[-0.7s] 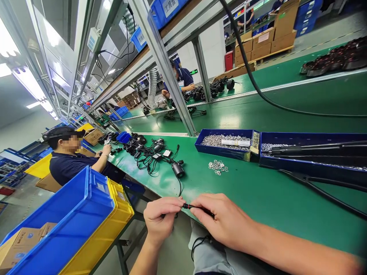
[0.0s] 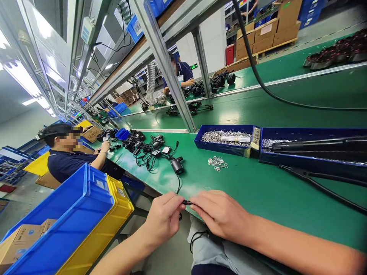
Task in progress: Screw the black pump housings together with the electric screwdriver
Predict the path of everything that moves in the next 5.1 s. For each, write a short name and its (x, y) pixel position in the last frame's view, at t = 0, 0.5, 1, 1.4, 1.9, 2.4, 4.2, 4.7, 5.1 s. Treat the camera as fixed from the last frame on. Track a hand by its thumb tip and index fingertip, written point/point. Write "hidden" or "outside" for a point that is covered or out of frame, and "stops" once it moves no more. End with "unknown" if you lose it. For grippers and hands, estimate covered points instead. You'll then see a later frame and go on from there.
black power adapter with cable: (208, 231) (213, 237) (209, 227) (214, 233) (212, 231) (216, 234) (197, 214) stops
left hand: (181, 204)/(187, 209) (184, 204)/(189, 209) (182, 198)/(184, 205) (183, 202)/(188, 206) (181, 197)/(182, 208) (183, 197)/(186, 201) (186, 167)/(175, 158) (182, 171)/(179, 160) (178, 171)/(179, 162)
right hand: (196, 206)/(190, 207) (196, 205)/(193, 212) (195, 201)/(191, 208) (194, 202)/(199, 215) (193, 204)/(187, 201) (193, 200)/(197, 210) (196, 183)/(196, 177) unknown

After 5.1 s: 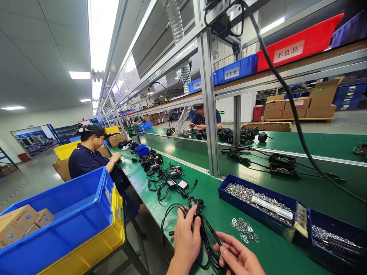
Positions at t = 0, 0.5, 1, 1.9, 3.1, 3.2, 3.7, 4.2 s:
left hand: (196, 217)/(198, 206) (201, 223)/(203, 223) unknown

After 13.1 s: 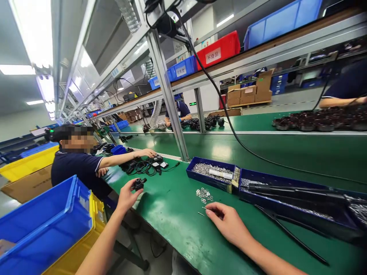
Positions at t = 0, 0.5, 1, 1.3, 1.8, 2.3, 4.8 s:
black pump housing with cord: (138, 185) (144, 226) (196, 234) (196, 232) (196, 233) (196, 233) hidden
small silver screw: (201, 215) (201, 215) (201, 215) (201, 215) (201, 215) (210, 212) hidden
left hand: (143, 187)/(139, 180) (152, 238)/(141, 212) (201, 240)/(195, 223) (201, 241)/(193, 221) (183, 224)/(186, 213) (195, 214)/(196, 218) (190, 234)/(199, 228)
right hand: (209, 209)/(206, 213) (210, 216)/(210, 219) (209, 216)/(204, 219) (205, 222)/(202, 226) (220, 211)/(218, 209) (221, 216)/(215, 217) unknown

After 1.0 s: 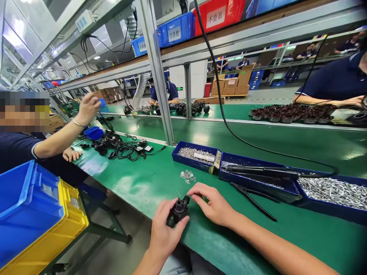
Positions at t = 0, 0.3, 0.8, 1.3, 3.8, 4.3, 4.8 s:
small silver screw: (185, 200) (185, 200) (185, 200) (198, 192) hidden hidden hidden
left hand: (184, 216)/(179, 202) (184, 217)/(178, 200) (168, 204)/(170, 194) (178, 194)/(180, 197) (174, 211)/(183, 205) (175, 214)/(179, 212) (174, 206)/(175, 202)
right hand: (193, 195)/(188, 198) (189, 200)/(186, 204) (201, 189)/(200, 187) (202, 193)/(197, 194) unknown

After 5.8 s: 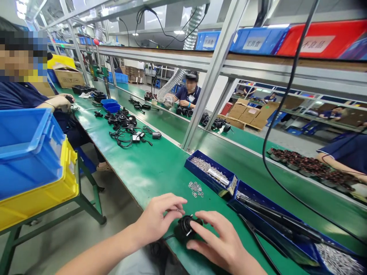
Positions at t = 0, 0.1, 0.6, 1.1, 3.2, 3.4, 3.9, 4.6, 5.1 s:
black electric screwdriver: (272, 218) (272, 218) (272, 218) (272, 218) (280, 202) (272, 194) (290, 184) (242, 212) (246, 214)
left hand: (179, 212)/(189, 205) (179, 213)/(189, 201) (180, 212)/(191, 202) (178, 215)/(195, 210) (183, 212)/(181, 199) (184, 209)/(182, 204) (183, 210)/(183, 204) (195, 239)/(194, 222) (196, 237)/(193, 226)
right hand: (194, 241)/(192, 224) (196, 239)/(190, 230) (194, 236)/(188, 229) (194, 236)/(189, 238) (303, 199)/(319, 201) (271, 184)/(286, 184) (295, 174)/(293, 168) (244, 219)/(257, 202) (271, 240)/(256, 211)

